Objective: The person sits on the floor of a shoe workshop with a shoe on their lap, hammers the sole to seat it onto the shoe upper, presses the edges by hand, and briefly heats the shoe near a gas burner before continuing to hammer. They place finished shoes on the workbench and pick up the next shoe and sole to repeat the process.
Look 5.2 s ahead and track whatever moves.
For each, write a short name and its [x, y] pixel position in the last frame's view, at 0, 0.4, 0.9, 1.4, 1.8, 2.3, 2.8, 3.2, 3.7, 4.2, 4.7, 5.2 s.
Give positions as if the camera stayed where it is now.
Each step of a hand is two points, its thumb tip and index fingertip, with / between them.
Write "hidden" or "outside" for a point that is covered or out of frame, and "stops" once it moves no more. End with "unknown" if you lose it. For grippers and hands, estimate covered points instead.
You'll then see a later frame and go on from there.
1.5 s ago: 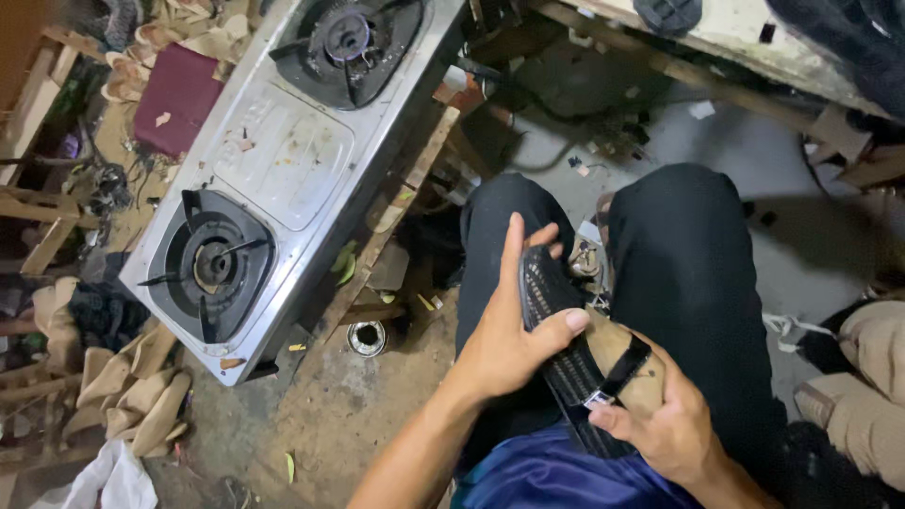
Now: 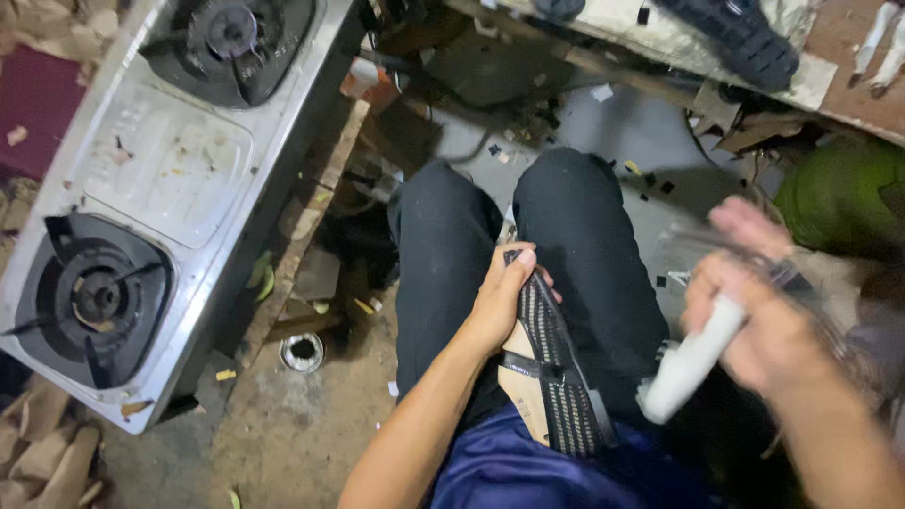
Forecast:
black woven strap shoe with black sole: [552, 361] [554, 346] [546, 343] [541, 331] [539, 336] [550, 329] [576, 444] [602, 459] [531, 313] [517, 307] [521, 313] [547, 328]
hammer with white wrapped handle: [721, 322] [659, 353] [648, 338] [644, 282] [639, 273] [704, 367] [723, 438] [696, 457] [631, 470] [635, 448] [629, 351] [678, 342]
left hand: [527, 253]/[536, 245] [544, 251]/[545, 255] [549, 252]/[543, 258] [576, 294]/[536, 259] [571, 298]/[537, 267] [572, 361]/[559, 291] [589, 478]/[591, 418] outside/[645, 394] [506, 316]/[574, 340] [485, 316]/[556, 338] [484, 320]/[560, 349] [531, 353]/[542, 315]
right hand: [725, 264]/[721, 214] [602, 346]/[602, 325] [597, 321]/[589, 307] [585, 262]/[581, 266] [577, 271]/[574, 271] [630, 373]/[617, 331] [647, 454]/[615, 409] [644, 470]/[636, 382] [589, 469]/[603, 394] [572, 426]/[586, 394] [588, 340]/[583, 321] [638, 341]/[613, 336]

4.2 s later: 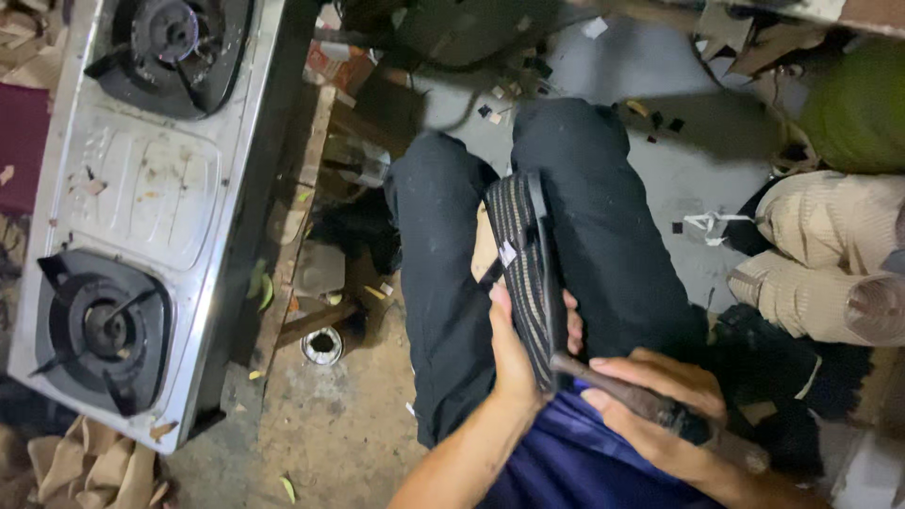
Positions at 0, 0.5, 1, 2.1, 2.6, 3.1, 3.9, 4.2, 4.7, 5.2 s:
black woven strap shoe with black sole: [523, 276] [528, 282] [555, 296] [541, 291] [541, 288] [527, 267] [560, 407] [561, 383] [525, 270] [534, 264]
hammer with white wrapped handle: [662, 413] [648, 308] [703, 291] [677, 297] [689, 271] [695, 259] [735, 383] [653, 399] [642, 375] [693, 349]
left hand: [490, 290]/[569, 304] [489, 294]/[573, 315] [538, 327]/[550, 282] [539, 255]/[530, 228] [545, 267]/[535, 238] [533, 263]/[515, 218] [575, 451]/[565, 386] [554, 419]/[554, 363] [513, 290]/[555, 292] [546, 298]/[549, 275]
right hand: [593, 396]/[604, 362] [602, 302]/[595, 282] [658, 296]/[631, 292] [623, 302]/[612, 288] [634, 272]/[621, 270] [629, 271]/[609, 254] [662, 419]/[635, 383] [605, 452]/[590, 318] [604, 389]/[586, 328] [631, 352]/[622, 334]

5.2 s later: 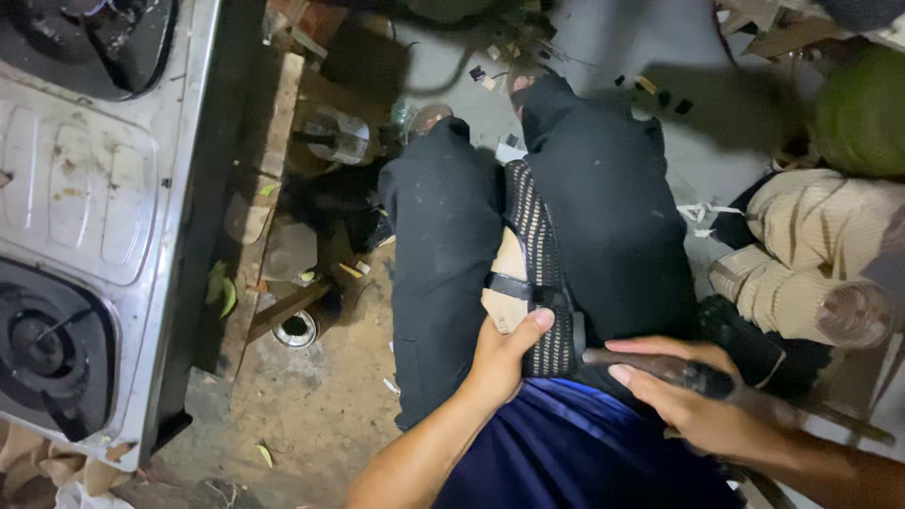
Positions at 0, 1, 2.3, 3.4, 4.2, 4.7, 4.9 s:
black woven strap shoe with black sole: [530, 276] [537, 290] [549, 206] [539, 196] [534, 213] [557, 197] [548, 206]
hammer with white wrapped handle: [686, 376] [669, 321] [616, 291] [814, 488] [634, 251] [637, 253] [763, 316]
left hand: [542, 317]/[544, 287] [545, 332]/[552, 305] [471, 238]/[465, 188] [451, 208]/[458, 181] [515, 264]/[495, 163] [529, 267]/[523, 158] [533, 256]/[528, 155]
right hand: [624, 375]/[615, 351] [606, 324]/[597, 314] [598, 355]/[601, 326] [747, 496]/[761, 435] [633, 303]/[653, 268] [623, 289]/[651, 267] [702, 350]/[709, 320]

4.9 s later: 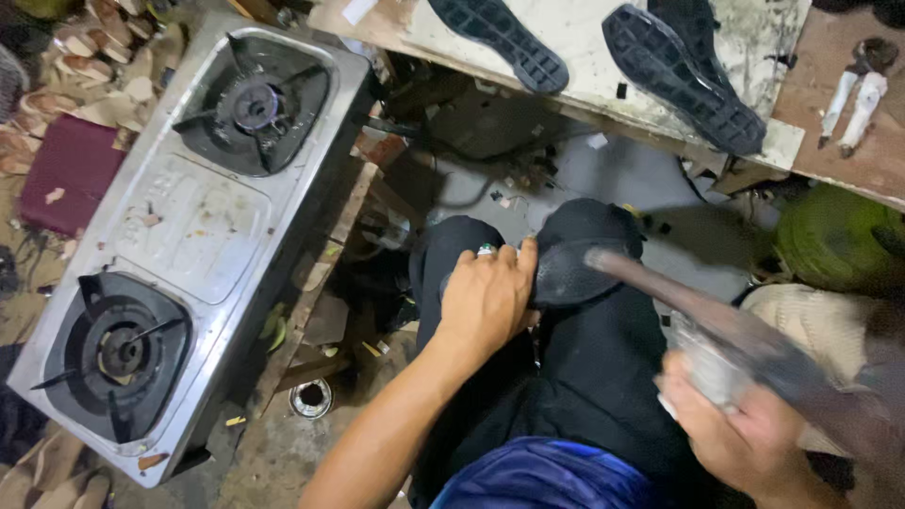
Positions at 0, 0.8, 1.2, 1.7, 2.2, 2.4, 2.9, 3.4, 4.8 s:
black woven strap shoe with black sole: [544, 276] [546, 277] [545, 277] [546, 272] [532, 267] [530, 266] [530, 260] [525, 258] [533, 260]
hammer with white wrapped handle: [714, 361] [852, 384] [771, 447] [615, 345] [728, 417] [506, 332] [507, 315] [541, 301] [618, 319]
left hand: [534, 316]/[529, 238] [515, 284]/[523, 239] [515, 288]/[522, 238] [501, 318]/[511, 241] [491, 311]/[461, 256] [486, 308]/[461, 254] stops
right hand: [671, 391]/[675, 368] [726, 403]/[718, 362] [647, 402]/[650, 382] [607, 370]/[618, 351] [657, 377]/[647, 370] [533, 355]/[537, 317] [540, 350]/[547, 306] [564, 333]/[576, 303] [629, 366]/[621, 346]

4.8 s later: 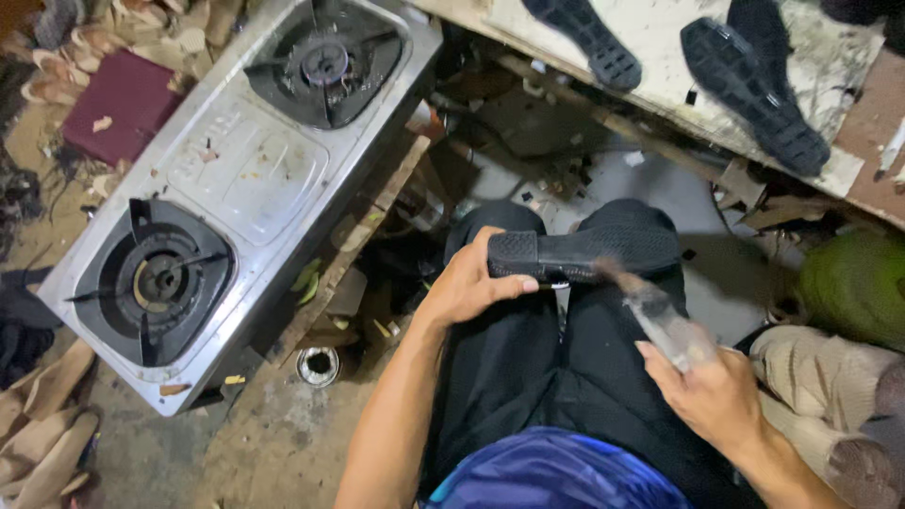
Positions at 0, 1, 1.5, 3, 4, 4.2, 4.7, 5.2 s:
black woven strap shoe with black sole: [583, 254] [594, 251] [599, 256] [560, 388] [618, 272] [658, 154] outside outside
hammer with white wrapped handle: [662, 322] [700, 307] [813, 318] outside stops
left hand: [531, 289]/[512, 243] [594, 302]/[605, 205] [602, 301]/[614, 222] [566, 324]/[613, 361] [564, 273]/[555, 225] [499, 238]/[485, 206] [470, 224]/[459, 208] [472, 230]/[463, 217]
right hand: [657, 376]/[651, 356] [676, 353]/[698, 325] [730, 360]/[736, 344] [645, 347]/[640, 290] [641, 325]/[675, 254] [676, 204]/[727, 128] outside outside

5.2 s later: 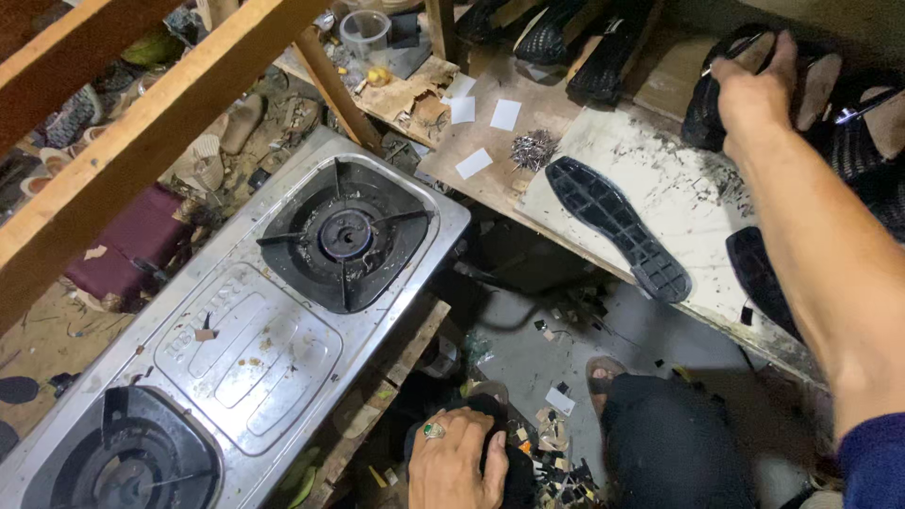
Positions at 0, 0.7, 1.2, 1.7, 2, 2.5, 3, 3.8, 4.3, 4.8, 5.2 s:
black woven strap shoe without sole: [609, 54] [607, 65] [651, 57] [664, 154] [659, 347] [664, 505] outside outside outside [555, 449] [563, 452]
left hand: [498, 440]/[488, 422] [503, 442]/[493, 427] [512, 441]/[502, 423] [525, 438]/[510, 432] [553, 454]/[537, 430] outside outside outside/[562, 498] outside/[570, 494] [571, 474]/[554, 455] [567, 455]/[557, 434]
right hand: [712, 56]/[791, 13] [595, 35]/[653, 4] [649, 95]/[663, 54] [731, 184]/[727, 145] [787, 402]/[747, 349] outside outside [757, 411]/[772, 371] [704, 303]/[717, 261] [553, 363]/[572, 341] [555, 421]/[578, 409]

